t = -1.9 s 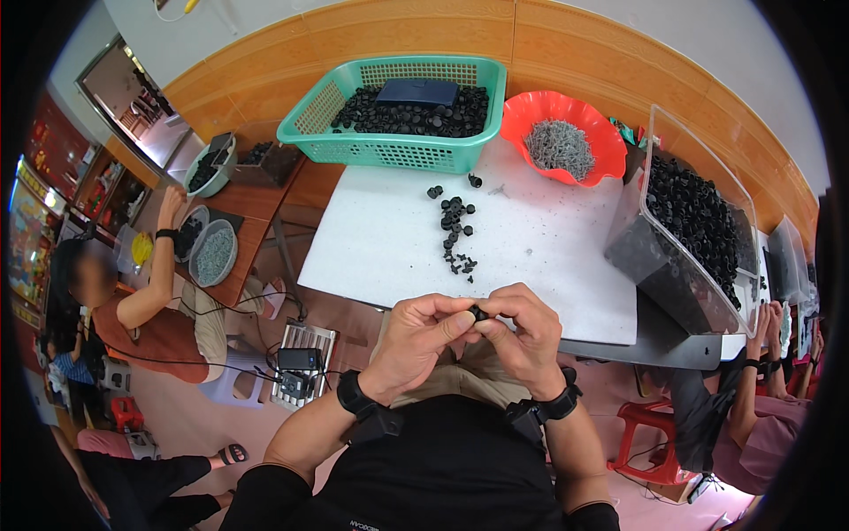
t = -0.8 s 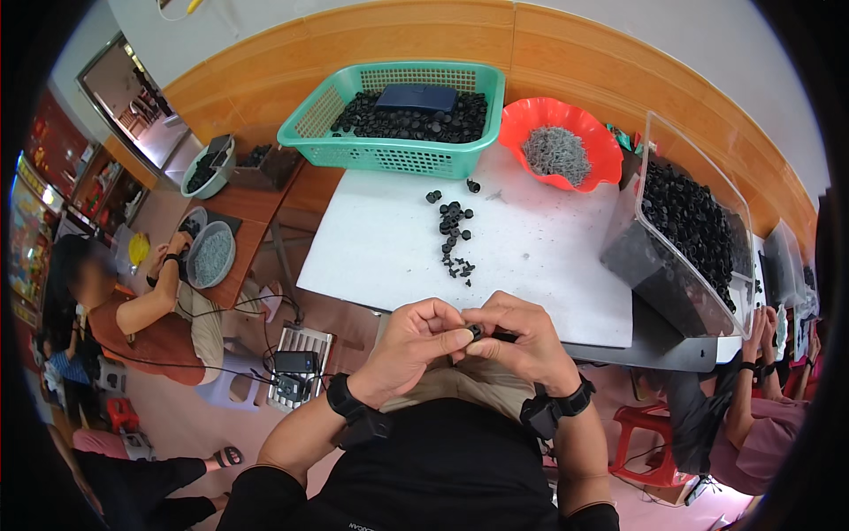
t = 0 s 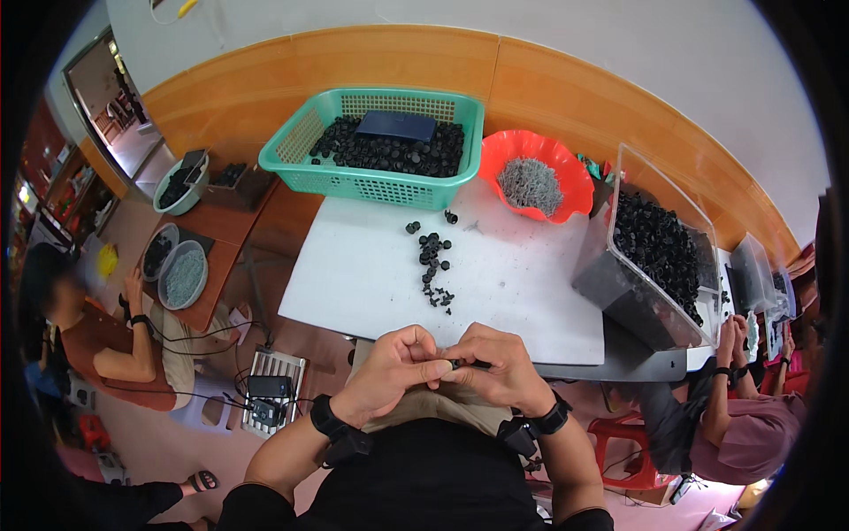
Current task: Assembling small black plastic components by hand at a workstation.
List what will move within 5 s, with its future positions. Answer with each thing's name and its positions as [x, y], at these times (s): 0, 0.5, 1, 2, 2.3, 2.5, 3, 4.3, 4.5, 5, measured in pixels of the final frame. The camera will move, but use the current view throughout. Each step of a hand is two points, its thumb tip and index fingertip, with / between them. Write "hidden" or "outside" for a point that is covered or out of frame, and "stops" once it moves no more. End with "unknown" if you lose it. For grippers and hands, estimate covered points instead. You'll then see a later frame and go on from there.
black plastic cap assembly: [455, 364] [406, 248] hidden hidden hidden hidden hidden hidden hidden hidden
small black plastic insert: hidden hidden hidden [462, 289] [453, 309] [446, 307] [432, 306] [436, 306] [438, 308] [444, 314]
left hand: [443, 364]/[432, 356] [408, 257]/[395, 256] [389, 170]/[383, 162] [439, 297]/[437, 289] [445, 308]/[448, 301] [440, 305]/[443, 300] [425, 307]/[433, 297] [419, 302]/[432, 293] [424, 306]/[434, 298] [431, 314]/[440, 303]
right hand: [446, 378]/[443, 355] [466, 344]/[462, 319] [482, 283]/[483, 268] [464, 301]/[467, 287] [451, 319]/[454, 306] [459, 308]/[464, 293] [487, 232]/[490, 226] [447, 312]/[445, 301] [446, 318]/[443, 305] [450, 324]/[450, 310]

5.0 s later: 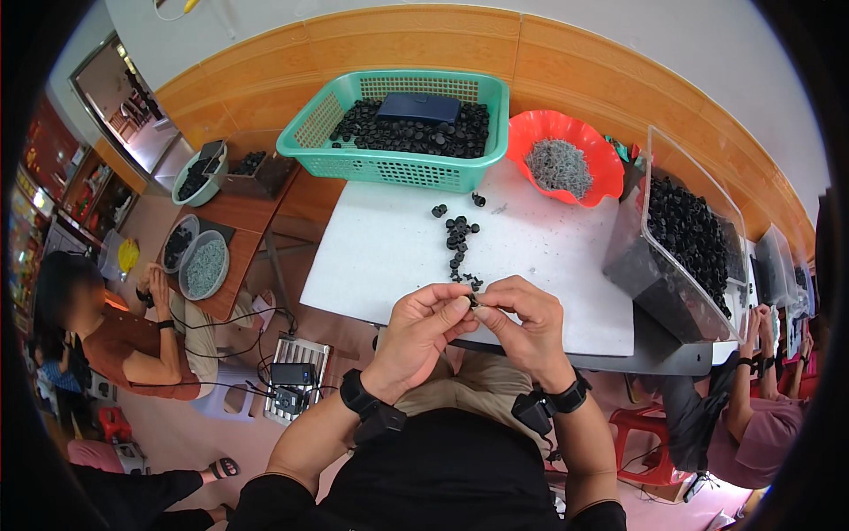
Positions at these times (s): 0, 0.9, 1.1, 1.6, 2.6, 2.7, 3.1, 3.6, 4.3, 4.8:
small black plastic insert: [472, 301] [485, 310] [491, 307] [498, 306] [504, 307] [504, 306] [500, 307] [526, 296] [530, 296] [514, 295]
round black plastic cap: [436, 211] [436, 211] [436, 211] [436, 211] [436, 211] [436, 211] [436, 211] [436, 211] [429, 214] [450, 266]
left hand: [459, 302]/[468, 290] [471, 308]/[478, 304] [478, 304]/[483, 300] [486, 300]/[494, 295] [488, 305]/[494, 294] [488, 305]/[494, 294] [486, 306]/[492, 297] [442, 237]/[434, 226] [429, 220]/[424, 211] [436, 267]/[446, 252]
right hand: [479, 312]/[478, 298] [487, 322]/[484, 299] [490, 323]/[488, 294] [497, 319]/[502, 292] [501, 315]/[510, 298] [501, 315]/[510, 298] [501, 315]/[509, 301] [521, 305]/[530, 291] [527, 306]/[533, 291] [511, 305]/[518, 289]

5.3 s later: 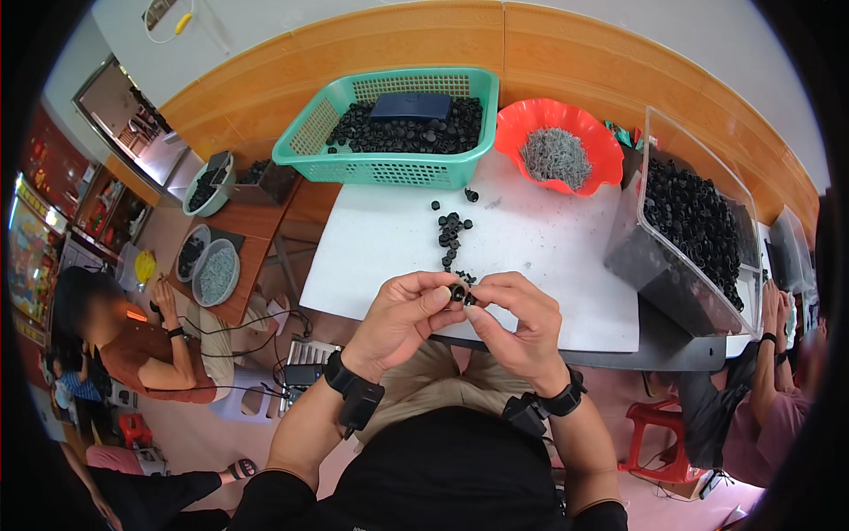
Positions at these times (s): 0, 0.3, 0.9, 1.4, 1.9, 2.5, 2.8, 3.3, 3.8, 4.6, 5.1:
round black plastic cap: [456, 292] [458, 295] [465, 300] [471, 304] [476, 310] [481, 313] [482, 316] [485, 319] [494, 330] [400, 196] hidden
left hand: [438, 291]/[454, 278] [441, 294]/[457, 283] [448, 297]/[463, 288] [453, 300]/[466, 292] [460, 305]/[473, 295] [469, 309]/[482, 299] [472, 311]/[484, 301] [472, 314]/[481, 309] [482, 325]/[487, 327] [400, 201]/[398, 202] [407, 180]/[400, 171]
right hand: [473, 310]/[475, 292] [470, 311]/[471, 293] [474, 314]/[475, 295] [476, 315]/[479, 297] [480, 318]/[483, 301] [488, 320]/[489, 308] [489, 321]/[491, 309] [486, 324]/[491, 312] [490, 333]/[491, 317] [502, 327]/[506, 306] [511, 288]/[514, 273]

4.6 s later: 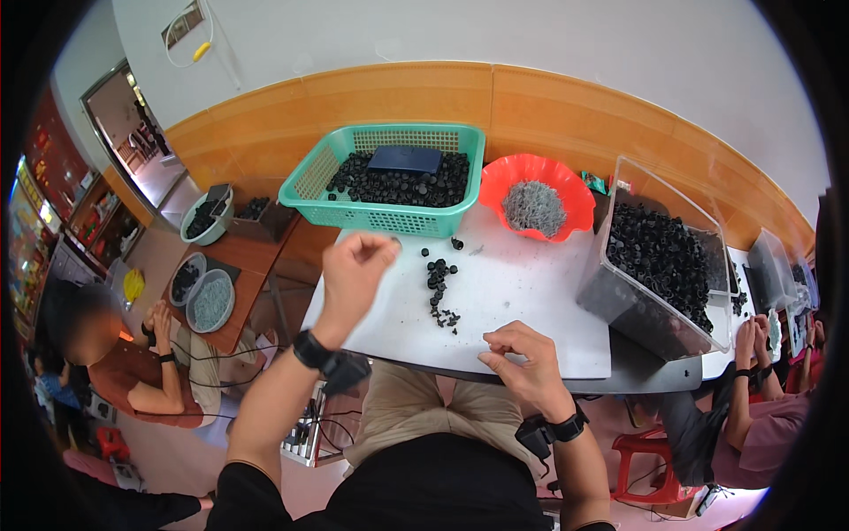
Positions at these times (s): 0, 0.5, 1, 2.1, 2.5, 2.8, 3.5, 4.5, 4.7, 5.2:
left hand: [394, 246]/[391, 247] [400, 228]/[393, 219] [421, 288]/[419, 280] [416, 292]/[415, 288] [417, 294]/[416, 284] [429, 306]/[430, 290] [424, 311]/[427, 297] [425, 313]/[430, 303] [426, 315]/[430, 303] [419, 307]/[429, 296]
right hand: [483, 357]/[486, 338] [491, 323]/[493, 310] [460, 251]/[464, 239] [461, 245]/[464, 243] [454, 255]/[461, 253] [435, 294]/[441, 288] [491, 258]/[484, 247] [502, 261]/[496, 256] [503, 262]/[498, 254] [481, 293]/[479, 285]

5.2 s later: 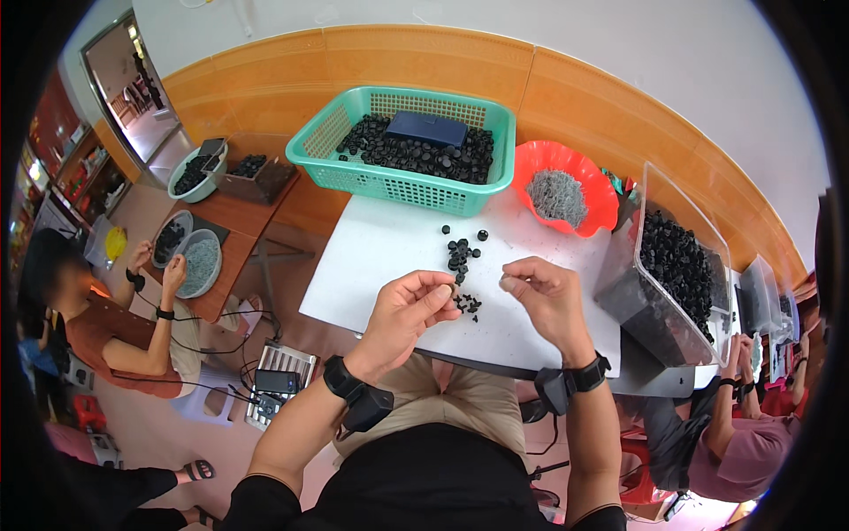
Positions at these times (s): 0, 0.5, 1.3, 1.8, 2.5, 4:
small black plastic insert: [452, 288] [469, 310] [483, 322] [491, 325] [496, 322] [499, 323]
left hand: [444, 290]/[453, 280] [455, 312]/[466, 299] [470, 322]/[477, 314] [479, 320]/[484, 318] [484, 318]/[495, 313] [488, 317]/[490, 312]
right hand: [507, 282]/[504, 273] [480, 319]/[479, 307] [486, 332]/[486, 313] [493, 336]/[492, 314] [489, 337]/[498, 310] [497, 329]/[507, 315]

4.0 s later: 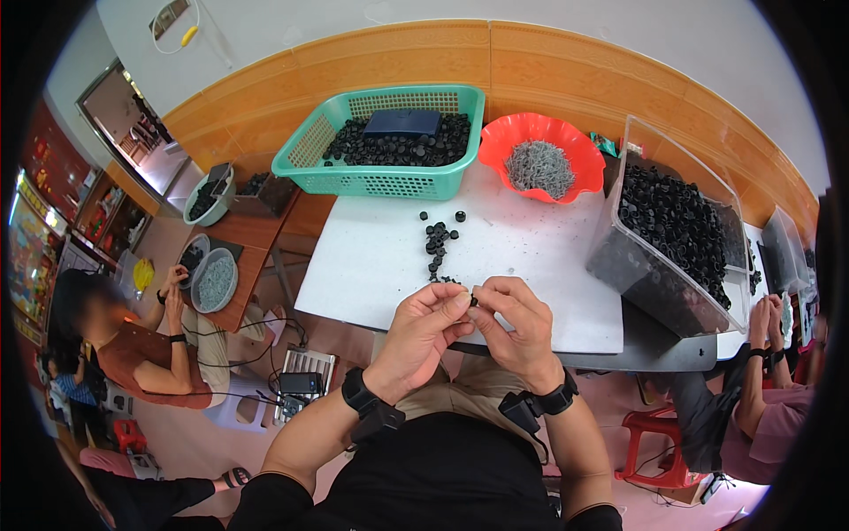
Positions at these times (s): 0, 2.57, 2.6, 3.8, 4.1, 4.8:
round black plastic cap: [460, 215] [454, 284] [453, 284] [448, 297] [451, 301] [454, 303]
small black plastic insert: [474, 301] [503, 290] [503, 290] [458, 303] stops
left hand: [460, 296]/[465, 291] [444, 282]/[452, 277] [443, 283]/[450, 278] [435, 300]/[443, 286] [438, 301]/[447, 288] [441, 306]/[448, 295]
right hand: [474, 308]/[478, 293] [498, 299]/[503, 286] [497, 299]/[503, 286] [458, 314]/[461, 295] unknown

